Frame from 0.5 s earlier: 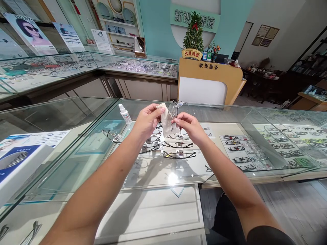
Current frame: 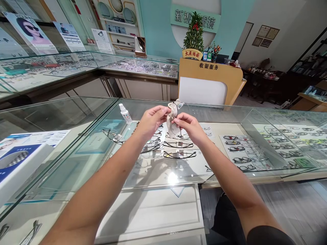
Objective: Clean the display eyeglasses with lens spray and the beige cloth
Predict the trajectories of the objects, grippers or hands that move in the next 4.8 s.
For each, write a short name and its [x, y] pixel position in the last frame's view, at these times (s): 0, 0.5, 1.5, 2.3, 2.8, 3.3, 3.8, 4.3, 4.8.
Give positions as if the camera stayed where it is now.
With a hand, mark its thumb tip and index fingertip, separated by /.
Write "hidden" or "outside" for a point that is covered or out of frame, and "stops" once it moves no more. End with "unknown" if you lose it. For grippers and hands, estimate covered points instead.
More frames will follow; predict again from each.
beige cleaning cloth: [173, 117] [172, 119] [170, 119] [170, 118] [169, 119] [167, 122] [170, 119] [169, 120] [168, 121]
left hand: [169, 109]/[169, 112] [175, 114]/[171, 115] [174, 113]/[168, 111] [178, 118]/[175, 115] [171, 111]/[172, 118] [174, 113]/[172, 119] [177, 122]/[176, 117] [172, 114]/[173, 119] [175, 114]/[171, 120]
right hand: [173, 119]/[176, 123] [174, 121]/[177, 124] [174, 120]/[175, 124] [173, 123]/[172, 125] [174, 121]/[175, 125] [170, 125]/[171, 130] [175, 121]/[176, 127] [174, 122]/[177, 128] [170, 125]/[172, 131]

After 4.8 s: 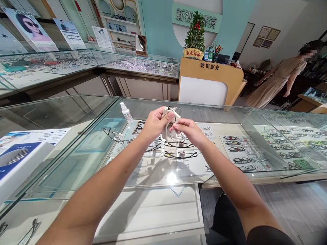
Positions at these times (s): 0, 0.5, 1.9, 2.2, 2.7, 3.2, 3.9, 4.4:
beige cleaning cloth: [170, 120] [173, 117] [171, 118] [166, 120] [174, 128] stops
round black-rimmed eyeglasses: [173, 122] [177, 119] [175, 120] [173, 121] [186, 110] [182, 113] stops
left hand: [177, 113]/[173, 119] [179, 120]/[177, 114] [180, 118]/[175, 117] [169, 105]/[171, 116] [176, 111]/[181, 119] [179, 115]/[184, 126] [187, 125]/[183, 129] [187, 128]/[185, 124]
right hand: [172, 125]/[173, 131] [177, 119]/[177, 126] [175, 121]/[174, 128] [174, 120]/[173, 128] [187, 110]/[186, 116] [182, 113]/[179, 117] [179, 115]/[174, 117] [182, 112]/[177, 116]

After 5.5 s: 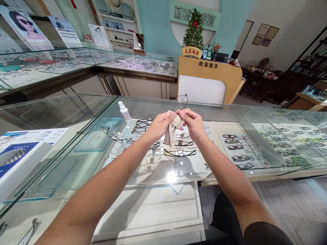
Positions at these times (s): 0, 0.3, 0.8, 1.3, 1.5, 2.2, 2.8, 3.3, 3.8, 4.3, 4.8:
beige cleaning cloth: [172, 128] [173, 128] [168, 121] [158, 102] [160, 111] stops
round black-rimmed eyeglasses: [180, 111] [181, 110] [189, 104] [188, 105] [186, 106] [178, 114] [178, 107] [182, 79] [188, 45] [189, 51] [191, 54]
left hand: [177, 112]/[180, 120] [183, 123]/[181, 120] [172, 107]/[168, 118] [157, 104]/[154, 97] [163, 109]/[154, 98] [180, 120]/[172, 106] [172, 110]/[160, 102] [177, 89]/[158, 69] [178, 62]/[163, 34] [180, 64]/[168, 41] [186, 66]/[171, 43]
right hand: [179, 112]/[177, 114] [181, 111]/[178, 113] [190, 105]/[188, 107] [190, 106]/[189, 108] [188, 108]/[188, 112] [187, 113]/[184, 118] [181, 117]/[191, 102] [191, 93]/[199, 76] [199, 66]/[210, 40] [200, 66]/[212, 47] [202, 69]/[212, 56]

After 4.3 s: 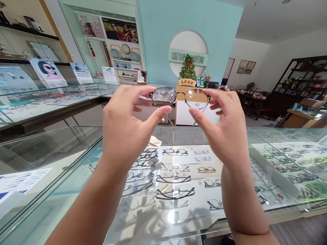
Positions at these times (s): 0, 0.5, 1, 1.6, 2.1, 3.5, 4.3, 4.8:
left hand: [172, 108]/[161, 92] [178, 110]/[163, 94] [182, 112]/[162, 97] [182, 112]/[164, 98] [179, 110]/[167, 99] [175, 111]/[159, 78] [171, 106]/[153, 82] [175, 111]/[156, 80]
right hand: [191, 109]/[200, 93] [193, 111]/[201, 98] [193, 112]/[203, 101] [196, 113]/[205, 100] [195, 111]/[204, 100] [195, 102]/[204, 85] [197, 101]/[198, 91] [209, 95]/[198, 93]

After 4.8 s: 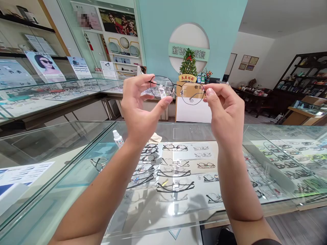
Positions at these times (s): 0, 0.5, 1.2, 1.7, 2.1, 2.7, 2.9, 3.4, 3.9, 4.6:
round black-rimmed eyeglasses: [177, 90] [175, 89] [177, 91] [187, 105] [183, 105] [185, 104] [186, 103] [180, 102] [181, 132] [180, 150]
left hand: [175, 106]/[155, 73] [172, 103]/[155, 73] [173, 106]/[158, 74] [182, 112]/[177, 92] [184, 114]/[177, 91] [175, 101]/[165, 84] [181, 110]/[183, 113] [182, 108]/[180, 111] [179, 133]/[179, 136] [176, 151]/[178, 152]
right hand: [209, 89]/[198, 87] [206, 90]/[197, 87] [206, 93]/[195, 84] [191, 103]/[190, 108] [187, 106]/[189, 114] [185, 102]/[186, 109] [186, 100]/[185, 107] [181, 108]/[180, 109] [191, 105]/[193, 105] [178, 112]/[185, 116]

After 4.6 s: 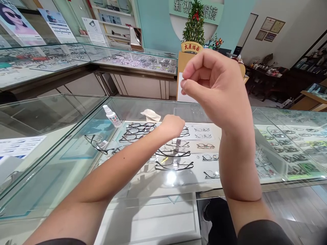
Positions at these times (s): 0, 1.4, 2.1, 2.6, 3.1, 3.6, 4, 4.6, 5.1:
round black-rimmed eyeglasses: [179, 131] [172, 132] [172, 132] [172, 132] [172, 132] [172, 132] [172, 132] hidden hidden
thin metal-framed eyeglasses: [133, 137] [132, 167] [114, 164] [116, 144] [133, 135] [137, 135] [132, 132] [144, 139] [121, 125]
left hand: [175, 132]/[177, 133] [132, 160]/[133, 160] [132, 145]/[137, 141] [129, 134]/[135, 131] [142, 130]/[142, 128] [144, 131]/[144, 129] [142, 129]/[143, 128] [151, 137]/[151, 135] [128, 121]/[127, 123]
right hand: [178, 78]/[189, 85] [178, 184]/[173, 187] [148, 148]/[151, 151] [140, 137]/[144, 139] [154, 130]/[157, 132] [173, 111]/[174, 110] [165, 116]/[169, 111] [156, 128]/[157, 111] [165, 124]/[171, 114]

